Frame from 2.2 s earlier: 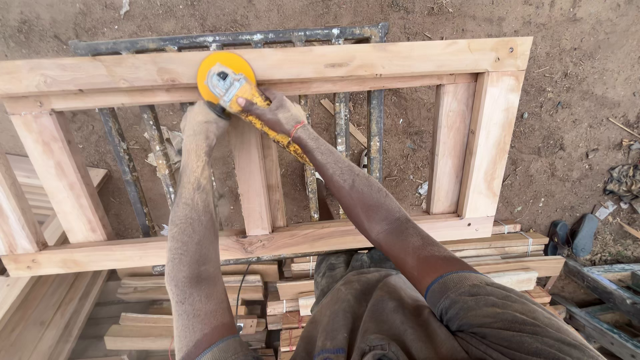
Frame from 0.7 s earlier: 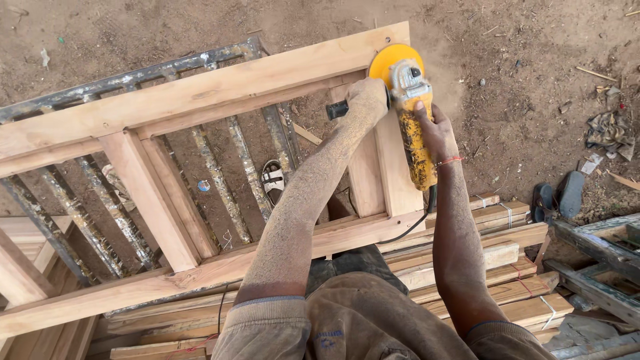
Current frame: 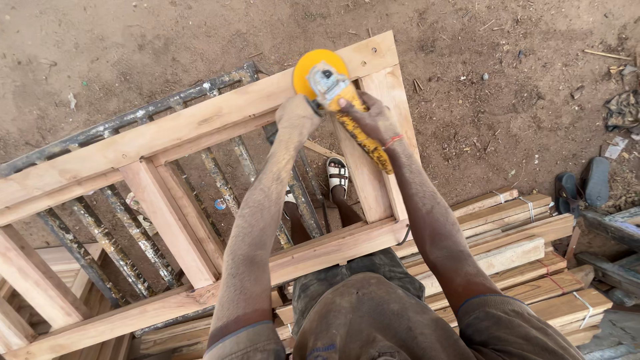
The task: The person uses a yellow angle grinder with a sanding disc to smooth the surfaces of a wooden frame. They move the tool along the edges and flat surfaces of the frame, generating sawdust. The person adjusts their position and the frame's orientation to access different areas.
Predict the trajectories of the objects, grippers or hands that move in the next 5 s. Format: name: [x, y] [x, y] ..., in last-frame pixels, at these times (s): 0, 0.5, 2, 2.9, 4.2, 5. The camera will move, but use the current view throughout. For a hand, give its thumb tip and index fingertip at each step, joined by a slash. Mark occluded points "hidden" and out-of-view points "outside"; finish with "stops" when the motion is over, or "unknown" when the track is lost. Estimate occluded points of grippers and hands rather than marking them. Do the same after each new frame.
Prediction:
yellow angle grinder: [343, 102] [344, 103] [380, 140] [382, 127] [353, 105] [315, 104]
left hand: [316, 114]/[309, 116] [316, 115]/[310, 112] [345, 136]/[338, 129] [348, 124]/[340, 121] [333, 92]/[322, 85] [307, 112]/[286, 94]
right hand: [341, 105]/[348, 98] [341, 103]/[349, 97] [382, 140]/[392, 132] [387, 132]/[394, 128] [356, 95]/[355, 104] [309, 99]/[313, 97]

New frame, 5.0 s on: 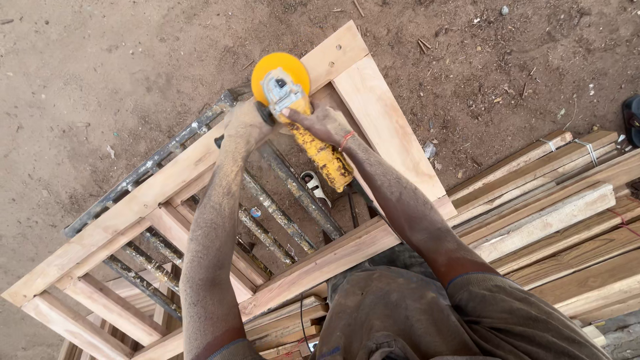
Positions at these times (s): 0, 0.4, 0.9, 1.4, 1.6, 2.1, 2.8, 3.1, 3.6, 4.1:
yellow angle grinder: [296, 115] [329, 131] [394, 212] [440, 269] [456, 276] [395, 181] [426, 221] [441, 255] [472, 284] [435, 239]
left hand: [288, 127]/[267, 113] [307, 134]/[294, 135] [358, 214]/[354, 206] [409, 266]/[406, 259] [426, 264]/[422, 258] [358, 178]/[351, 172] [391, 215]/[386, 206] [404, 243]/[400, 235] [441, 265]/[438, 259] [398, 227]/[394, 223]
right hand: [285, 115]/[295, 106] [319, 129]/[332, 119] [392, 211]/[397, 201] [441, 266]/[436, 257] [462, 276]/[452, 271] [397, 186]/[398, 179] [430, 230]/[427, 221] [446, 265]/[440, 249] [479, 290]/[468, 281] [436, 243]/[438, 229]

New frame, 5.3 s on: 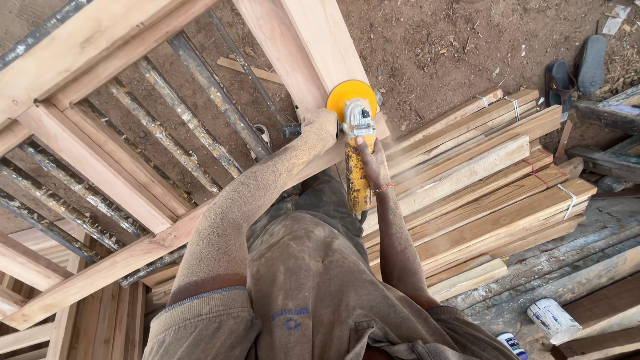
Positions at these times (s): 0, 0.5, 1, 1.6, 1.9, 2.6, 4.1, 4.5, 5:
yellow angle grinder: [359, 141] [397, 162] [300, 14] outside outside [100, 59] [232, 11] [145, 83] outside
left hand: [327, 137]/[327, 130] [367, 148]/[367, 143] [266, 17]/[260, 14] [217, 3]/[210, 3] outside [95, 85]/[87, 89] [204, 22]/[201, 26] [139, 97]/[136, 99] outside
right hand: [359, 137]/[361, 133] [400, 159]/[395, 156] [296, 12]/outside outside outside [76, 64]/[95, 33] [213, 12]/[226, 15] [126, 93]/[146, 55] outside

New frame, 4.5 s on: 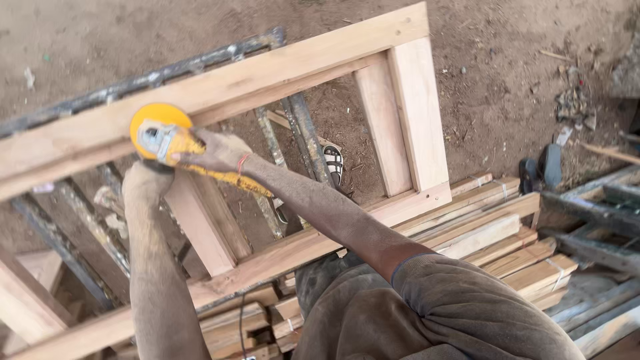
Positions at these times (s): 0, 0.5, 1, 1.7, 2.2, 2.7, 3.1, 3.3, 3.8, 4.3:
yellow angle grinder: [187, 148] [374, 89] [403, 122] [427, 226] [394, 218] [423, 285] [268, 328] outside [195, 256] [178, 125]
left hand: [174, 159]/[166, 159] [344, 88]/[335, 84] [368, 106]/[364, 100] [398, 208]/[393, 206] [370, 207]/[359, 205] [382, 298]/[375, 291] [244, 340]/[242, 337] outside [173, 270]/[170, 270] [154, 145]/[148, 147]
right hand: [178, 157]/[197, 125] [380, 82]/[385, 76] [414, 113]/[417, 107] [437, 225]/[434, 215] [401, 220]/[408, 206] [431, 293]/[424, 279] [264, 352]/[273, 307] outside/[194, 341] [174, 277]/[194, 237] [150, 128]/[172, 114]

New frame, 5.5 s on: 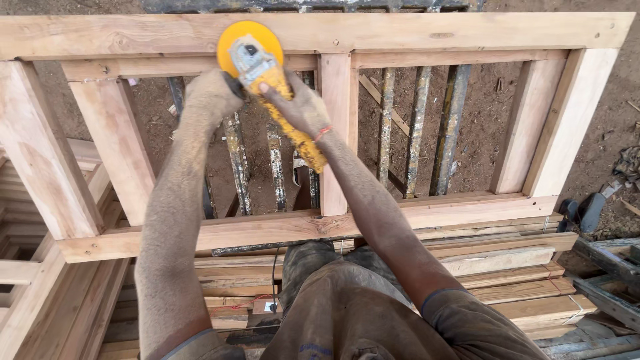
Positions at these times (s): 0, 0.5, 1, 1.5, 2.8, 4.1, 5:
yellow angle grinder: [270, 87] [362, 103] [337, 93] [363, 97] [433, 60] [276, 75] [406, 82]
left hand: [247, 93]/[231, 98] [327, 110]/[319, 106] [302, 101]/[294, 98] [327, 101]/[317, 99] [400, 65]/[391, 65] [254, 85]/[243, 88] [367, 82]/[361, 74]
right hand: [263, 89]/[286, 69] [362, 102]/[374, 90] [340, 94]/[349, 84] [360, 95]/[374, 75] [444, 60]/[444, 58] [267, 79]/[287, 58] [413, 80]/[409, 76]

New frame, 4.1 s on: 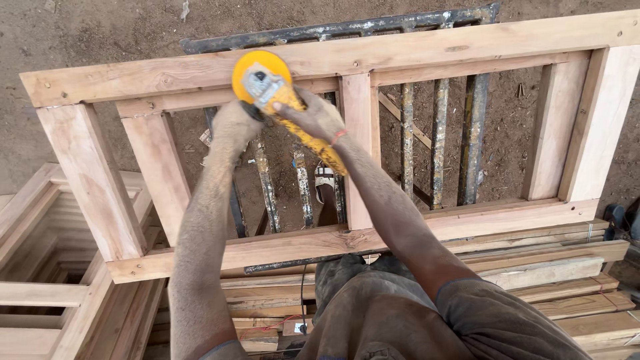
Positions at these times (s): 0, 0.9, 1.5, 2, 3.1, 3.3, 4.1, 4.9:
yellow angle grinder: [285, 105] [411, 108] [212, 115] [391, 166] [365, 209] [328, 222] [209, 230] [195, 229]
left hand: [264, 114]/[253, 118] [373, 108]/[367, 101] [198, 124]/[197, 124] [361, 170]/[358, 168] [338, 219]/[334, 214] [310, 234]/[307, 229] [202, 244]/[201, 242] [185, 243]/[185, 243]
right hand: [276, 109]/[295, 89] [418, 106]/[413, 102] [203, 125]/[228, 96] [388, 176]/[401, 136] [364, 214]/[357, 185] [327, 229]/[321, 201] [206, 238]/[209, 218] [194, 238]/[204, 216]

